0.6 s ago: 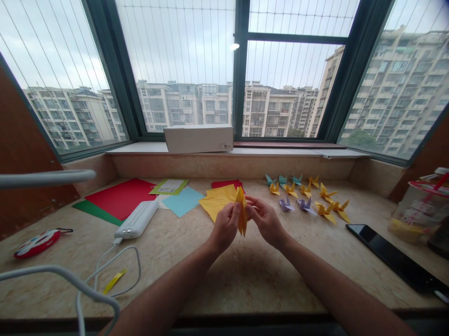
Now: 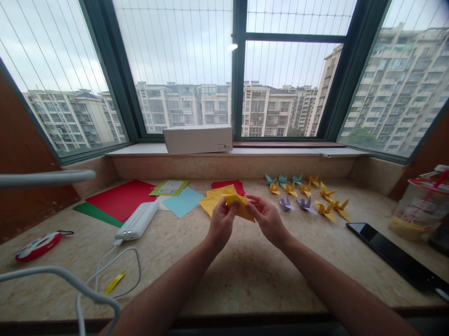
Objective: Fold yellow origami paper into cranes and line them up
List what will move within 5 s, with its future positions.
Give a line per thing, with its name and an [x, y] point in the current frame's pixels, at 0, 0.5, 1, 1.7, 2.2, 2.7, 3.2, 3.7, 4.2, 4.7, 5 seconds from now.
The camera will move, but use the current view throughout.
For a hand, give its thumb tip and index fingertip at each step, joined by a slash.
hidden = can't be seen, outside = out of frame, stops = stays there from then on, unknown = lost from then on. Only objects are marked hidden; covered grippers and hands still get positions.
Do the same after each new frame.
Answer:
partly folded yellow origami crane: [239, 206] [240, 207] [241, 206] [240, 209] [240, 214] [241, 219] [246, 206] [253, 206] [257, 205] [254, 203] [254, 201]
left hand: [240, 202]/[239, 198] [237, 201]/[240, 200] [236, 201]/[240, 199] [242, 209]/[233, 197] [236, 202]/[230, 201] [240, 202]/[231, 192] [249, 208]/[250, 213] [256, 217]/[256, 218] [254, 215]/[254, 222] [250, 213]/[249, 220] [250, 212]/[249, 216]
right hand: [248, 204]/[244, 197] [249, 206]/[245, 199] [253, 203]/[247, 199] [249, 208]/[243, 201] [245, 212]/[241, 198] [243, 210]/[242, 207] [252, 202]/[249, 203] [261, 194]/[260, 198] [266, 190]/[269, 189] [267, 190]/[264, 186] [263, 193]/[259, 192]

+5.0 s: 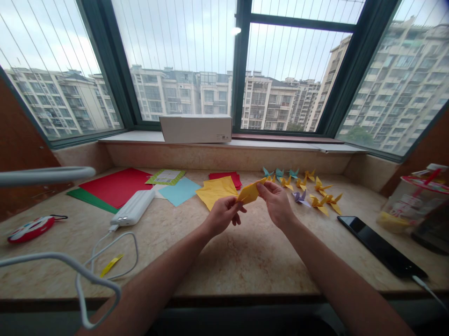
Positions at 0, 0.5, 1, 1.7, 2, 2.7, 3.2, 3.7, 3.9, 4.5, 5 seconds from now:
partly folded yellow origami crane: [250, 192] [237, 196] [238, 196] [236, 192] [238, 190] [242, 195] stops
left hand: [245, 202]/[244, 206] [239, 193]/[243, 201] [239, 195]/[242, 202] [236, 193]/[235, 194] [236, 193]/[234, 189] [243, 199]/[240, 187] [238, 194]/[234, 186] [234, 193]/[238, 193] [239, 196]/[237, 190] [241, 200]/[238, 188] [243, 202]/[233, 182]
right hand: [259, 184]/[256, 184] [244, 207]/[235, 201] [242, 210]/[232, 206] [243, 203]/[237, 197] [248, 197]/[244, 187] [250, 193]/[246, 192] [246, 196]/[244, 185] [249, 198]/[244, 198] [247, 197]/[244, 192] [245, 203]/[243, 200] [246, 207]/[241, 206]

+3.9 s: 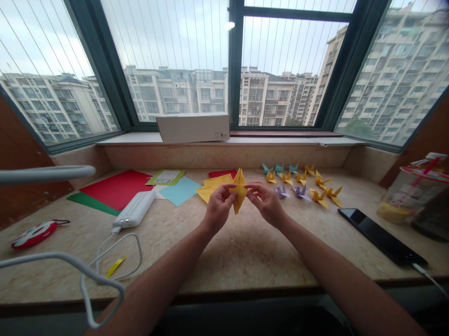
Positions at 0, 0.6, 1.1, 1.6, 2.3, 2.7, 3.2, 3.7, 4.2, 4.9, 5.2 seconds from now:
partly folded yellow origami crane: [239, 190] [239, 190] [240, 193] [242, 195] [242, 195] [243, 192] [242, 204] [242, 205] [241, 198] [240, 202] [241, 206]
left hand: [239, 193]/[237, 188] [242, 197]/[238, 185] [243, 199]/[233, 180] [247, 203]/[242, 187] [249, 203]/[245, 193] [249, 202]/[247, 198] [247, 212]/[250, 212] [246, 214]/[249, 215] [247, 207]/[247, 207] [242, 200]/[244, 208] [244, 201]/[245, 210]
right hand: [247, 194]/[244, 189] [246, 200]/[244, 197] [247, 204]/[241, 203] [247, 202]/[247, 202] [246, 199]/[250, 181] [248, 193]/[252, 176] [247, 201]/[241, 199] [247, 203]/[241, 201] [248, 205]/[239, 201] [252, 206]/[239, 205] [251, 208]/[240, 206]

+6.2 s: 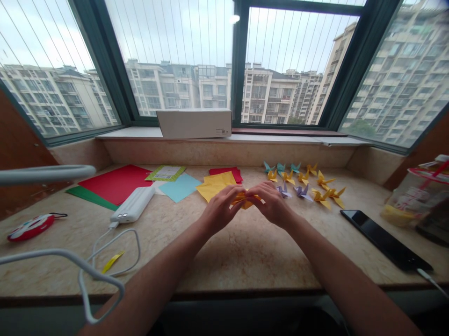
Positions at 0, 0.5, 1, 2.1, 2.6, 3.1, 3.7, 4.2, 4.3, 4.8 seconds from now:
partly folded yellow origami crane: [243, 200] [243, 199] [243, 192] stops
left hand: [245, 203]/[248, 193] [242, 200]/[242, 200] [239, 195]/[239, 196] [245, 196]/[243, 195] [245, 198]/[247, 201] [244, 197]/[248, 194] [244, 197]/[250, 195] [241, 195]/[236, 204] [241, 196]/[238, 206] [246, 196]/[243, 201]
right hand: [248, 198]/[246, 197] [247, 201]/[243, 197] [253, 192]/[249, 185] [247, 190]/[248, 187] [246, 194]/[243, 193] [247, 191]/[240, 194] [247, 193]/[246, 191] [245, 192]/[246, 191] stops

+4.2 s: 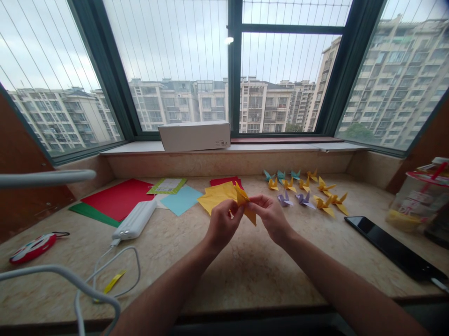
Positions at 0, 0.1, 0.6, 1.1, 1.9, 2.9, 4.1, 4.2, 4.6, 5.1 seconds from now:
partly folded yellow origami crane: [244, 203] [244, 202] [243, 203] [238, 199] [235, 196] [237, 197] [237, 201] [239, 202] [240, 206] [236, 204]
left hand: [243, 206]/[238, 216] [243, 207]/[240, 218] [248, 207]/[245, 213] [244, 205]/[247, 210] [238, 202]/[244, 213] [230, 195]/[233, 199] [239, 204]/[240, 202] [240, 207]/[242, 204] [238, 209]/[244, 202] [236, 208]/[241, 203]
right hand: [246, 203]/[247, 202] [246, 203]/[247, 202] [245, 206]/[246, 204] [246, 205]/[244, 202] [243, 214]/[234, 208] [244, 205]/[244, 197] [246, 209]/[246, 200] [246, 211]/[246, 201] [247, 208]/[246, 201] [245, 213]/[244, 207]

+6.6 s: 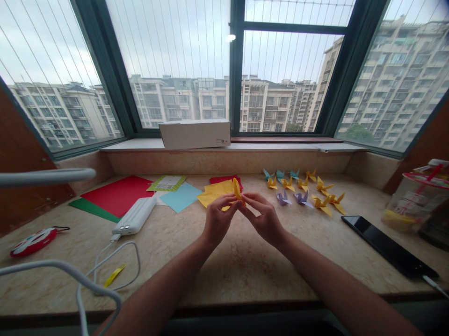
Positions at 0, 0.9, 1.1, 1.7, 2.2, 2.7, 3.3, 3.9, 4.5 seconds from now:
partly folded yellow origami crane: [237, 192] [241, 197] [239, 195] [243, 194] [244, 196] [244, 197] [242, 198] [245, 199] [246, 201]
left hand: [241, 202]/[241, 199] [239, 200]/[239, 200] [238, 199]/[240, 197] [241, 202]/[244, 198] [243, 202]/[244, 200] [243, 201]/[241, 199] [239, 198]/[231, 191] [243, 201]/[238, 192] [243, 204]/[245, 206]
right hand: [241, 208]/[238, 196] [248, 201]/[242, 191] [247, 202]/[241, 199] [247, 200]/[244, 197] [247, 200]/[246, 198] [248, 200]/[250, 198] [247, 200]/[250, 195] [250, 199]/[250, 197] [253, 195]/[249, 199]

